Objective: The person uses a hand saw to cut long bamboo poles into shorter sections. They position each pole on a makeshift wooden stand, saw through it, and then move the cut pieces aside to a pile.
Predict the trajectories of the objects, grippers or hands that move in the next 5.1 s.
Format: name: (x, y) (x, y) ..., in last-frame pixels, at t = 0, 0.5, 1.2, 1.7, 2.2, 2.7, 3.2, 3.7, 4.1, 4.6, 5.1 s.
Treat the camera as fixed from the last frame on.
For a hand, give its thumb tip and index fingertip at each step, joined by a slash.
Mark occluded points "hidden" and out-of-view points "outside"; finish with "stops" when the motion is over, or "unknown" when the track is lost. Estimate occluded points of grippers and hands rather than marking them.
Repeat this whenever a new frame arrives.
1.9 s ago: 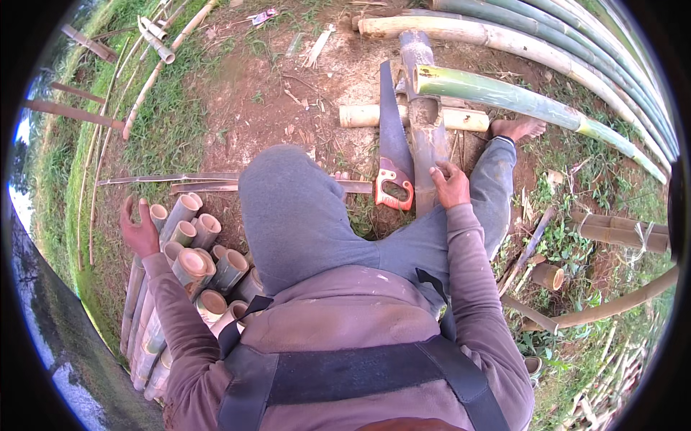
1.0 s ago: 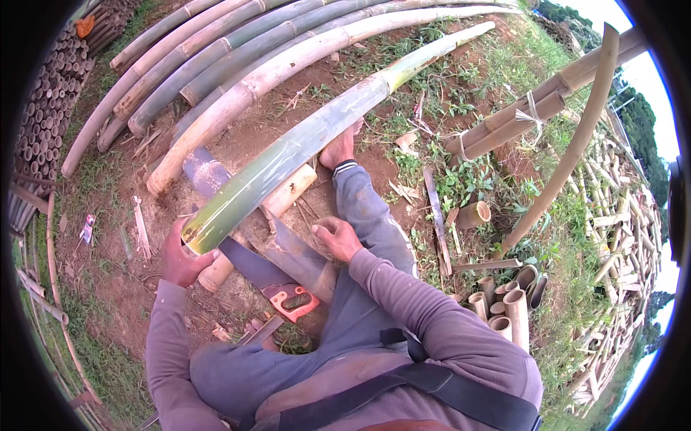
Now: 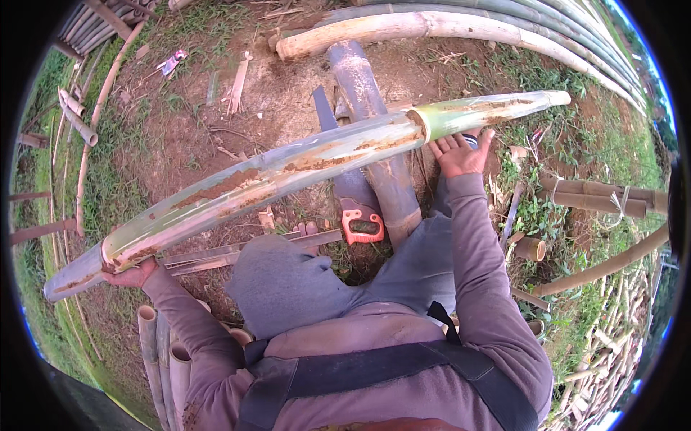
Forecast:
long green bamboo pole: (318, 156) (258, 133) (249, 134) stops
long thin bamboo strip: (205, 255) (205, 255) (205, 255) (205, 255) (144, 273) (168, 279) (173, 267) (165, 263) (169, 256) (168, 251) (170, 229)
short bamboo strip: (232, 260) (232, 260) (232, 260) (202, 277) stops
left hand: (100, 272)/(105, 233) (136, 215)/(145, 194) (194, 204)/(186, 206) (254, 255)/(242, 242) (229, 222)/(228, 209) (272, 232)/(259, 214) (271, 236)/(254, 221) (268, 230)/(251, 215) (272, 223)/(255, 207) (271, 214)/(253, 197) (260, 197)/(243, 180)
right hand: (487, 128)/(448, 126) (336, 102)/(324, 100) (344, 247)/(334, 234) (349, 236)/(345, 225) (344, 233)/(335, 222) (320, 218)/(309, 199) (344, 203)/(337, 184) (343, 199)/(337, 180) (346, 191)/(343, 170) (344, 179)/(340, 159) (338, 159)/(332, 138)

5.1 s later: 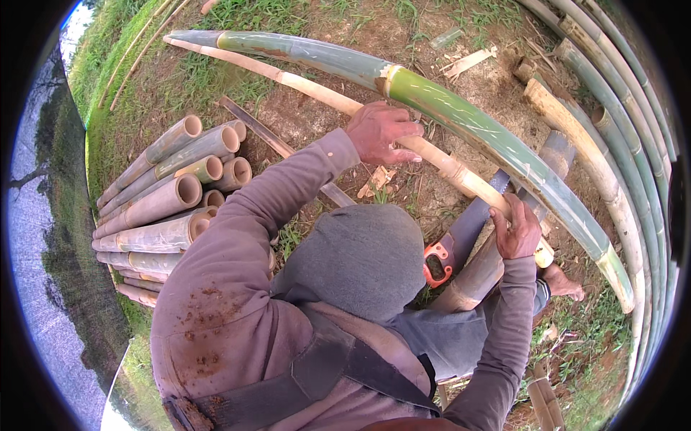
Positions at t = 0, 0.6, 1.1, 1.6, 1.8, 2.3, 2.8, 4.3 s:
long green bamboo pole: (437, 102) (437, 102) (437, 102) (477, 119) (473, 110) (484, 116) (479, 117) (471, 117)
hand saw with orange handle: (462, 235) (462, 235) (462, 235) (458, 224) (463, 234) (483, 304) (534, 264) (544, 244)
long thin bamboo strip: (351, 108) (357, 93) (374, 79) (397, 76) (402, 71) (403, 69) (395, 66) (387, 91)
left hand: (415, 163)/(419, 135) (426, 149)/(428, 124) (438, 121)/(440, 100) (430, 111)/(432, 91) (428, 105)/(429, 88) (429, 106)/(429, 88) (428, 105)/(429, 86) (417, 130)/(421, 110)
right hand: (492, 212)/(507, 196) (507, 201)/(521, 185) (504, 191)/(522, 175) (416, 260)/(420, 258) (408, 277)/(422, 268) (427, 358)/(442, 356) (485, 305)/(497, 304) (502, 285)/(508, 283)

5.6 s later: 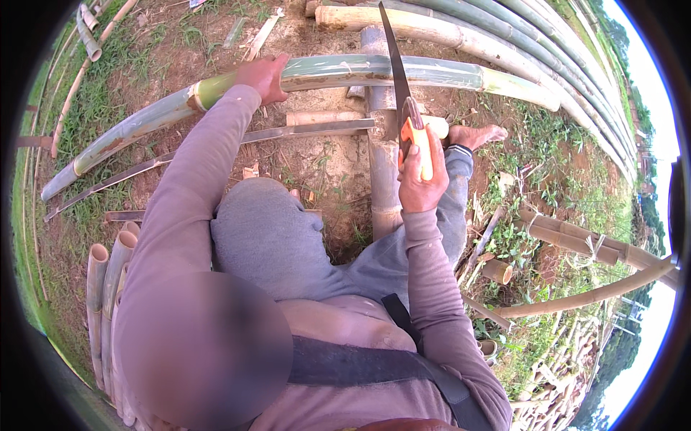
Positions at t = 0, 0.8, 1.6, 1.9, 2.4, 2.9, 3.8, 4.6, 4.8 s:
long green bamboo pole: (292, 73) (243, 83) (301, 73) (304, 62) (303, 50) (306, 67) (258, 87) (238, 91) (242, 93)
hand saw with orange handle: (405, 102) (402, 112) (408, 113) (442, 114) (488, 151) (499, 159) (461, 183) (429, 151) (428, 130)
left hand: (283, 93)/(282, 63) (290, 99)/(290, 70) (276, 99)/(277, 61) (267, 90)/(272, 54) (257, 75)/(254, 48) (290, 92)/(301, 54) (189, 133)/(193, 93) (325, 100)/(329, 59) (350, 99)/(349, 62)
right hand: (412, 149)/(425, 132) (429, 158)/(436, 138) (406, 166)/(426, 146) (440, 169)/(457, 155) (475, 184)/(488, 180) (484, 194)/(497, 190) (467, 239)/(474, 225) (431, 218)/(437, 214) (432, 194)/(442, 190)

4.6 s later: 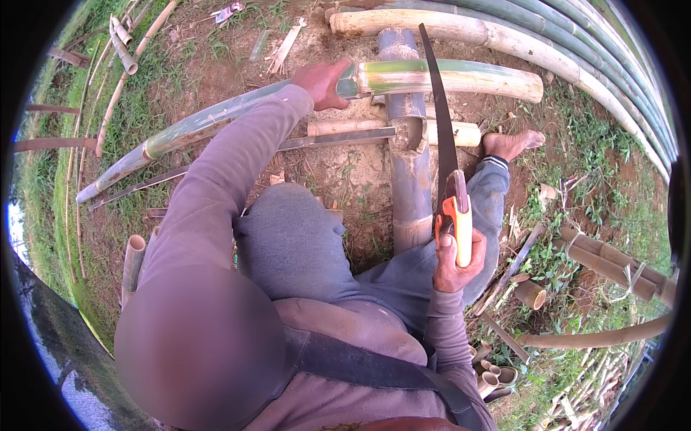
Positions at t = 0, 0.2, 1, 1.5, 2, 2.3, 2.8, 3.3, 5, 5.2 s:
long green bamboo pole: (259, 102) (265, 104) (287, 95) (285, 97) (287, 97) (282, 96) (276, 98) stops
hand saw with orange handle: (448, 162) (444, 138) (430, 152) (426, 101) (429, 133) (426, 94) (427, 103) (420, 68) (422, 81) (441, 163)
left hand: (345, 108)/(347, 66) (370, 106)/(369, 67) (404, 70)/(383, 72) (410, 72)/(388, 73) (409, 71)/(389, 70) (386, 86)/(372, 51) (354, 103)/(353, 74) (356, 100)/(355, 72) (354, 105)/(354, 77) (355, 99)/(354, 70)
right hand: (446, 236)/(455, 232) (446, 210)/(459, 206) (435, 215)/(457, 192) (436, 161)/(454, 142) (437, 193)/(458, 174) (433, 139)/(449, 128) (431, 167)/(441, 164) (430, 116)/(435, 120) (432, 132)/(436, 136) (444, 221)/(449, 221)

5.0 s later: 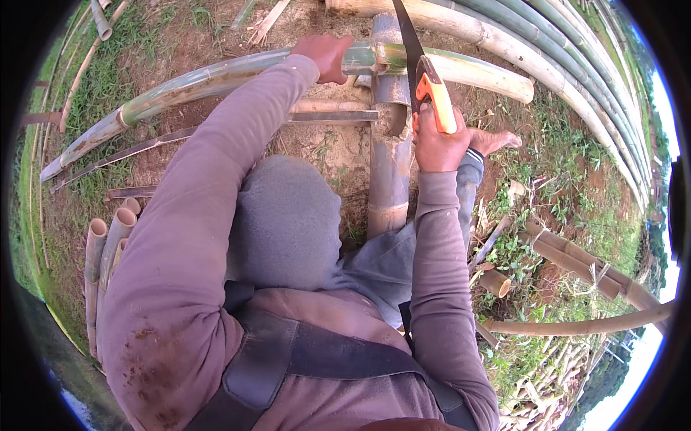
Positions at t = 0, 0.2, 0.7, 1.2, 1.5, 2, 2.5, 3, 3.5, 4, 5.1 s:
long green bamboo pole: (259, 67) (259, 64) (274, 71) (267, 70) (265, 66) (267, 65) (264, 70) (265, 68) (263, 69) (262, 68) (294, 68)
hand saw with orange handle: (419, 67) (428, 149) (453, 170) (456, 143) (457, 97) (454, 96) (445, 120) (446, 152) (442, 167) (439, 168) (453, 101)
left hand: (341, 82)/(344, 53) (342, 76)/(344, 46) (361, 88)/(366, 54) (357, 84)/(361, 49) (361, 80)/(365, 44) (361, 81)/(364, 46) (362, 83)/(365, 46) (360, 81)/(365, 46) (361, 80)/(366, 44) (360, 80)/(365, 44) (383, 90)/(382, 58)
right hand: (422, 118)/(425, 122) (427, 206)/(431, 206) (464, 246)/(474, 225) (459, 200)/(479, 180) (458, 146)/(478, 129) (454, 152)/(473, 136) (445, 171)/(454, 170) (445, 200)/(451, 198) (441, 222)/(444, 216) (437, 221)/(441, 218) (445, 148)/(448, 143)

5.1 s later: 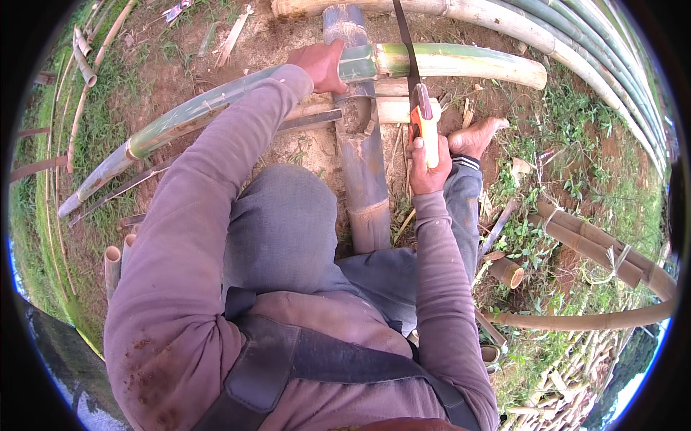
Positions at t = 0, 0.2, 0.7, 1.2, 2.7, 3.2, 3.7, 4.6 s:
long green bamboo pole: (248, 88) (246, 97) (250, 95) (252, 92) (245, 97) (243, 88) (252, 79) (235, 76)
hand saw with orange handle: (417, 86) (423, 77) (426, 114) (428, 122) (416, 112) (411, 108) (415, 82) (421, 105)
left hand: (342, 90)/(337, 56) (338, 93)/(335, 59) (348, 94)/(341, 59) (348, 95)/(345, 54) (342, 102)/(341, 57) (339, 80)/(334, 43) (317, 77)/(327, 45) (324, 78)/(326, 39)
right hand: (415, 140)/(420, 133) (432, 120)/(442, 122) (433, 172)/(440, 172) (429, 177)/(437, 178) (416, 166)/(424, 162) (406, 162)/(412, 154) (414, 135)/(424, 132) (427, 163)/(433, 164)

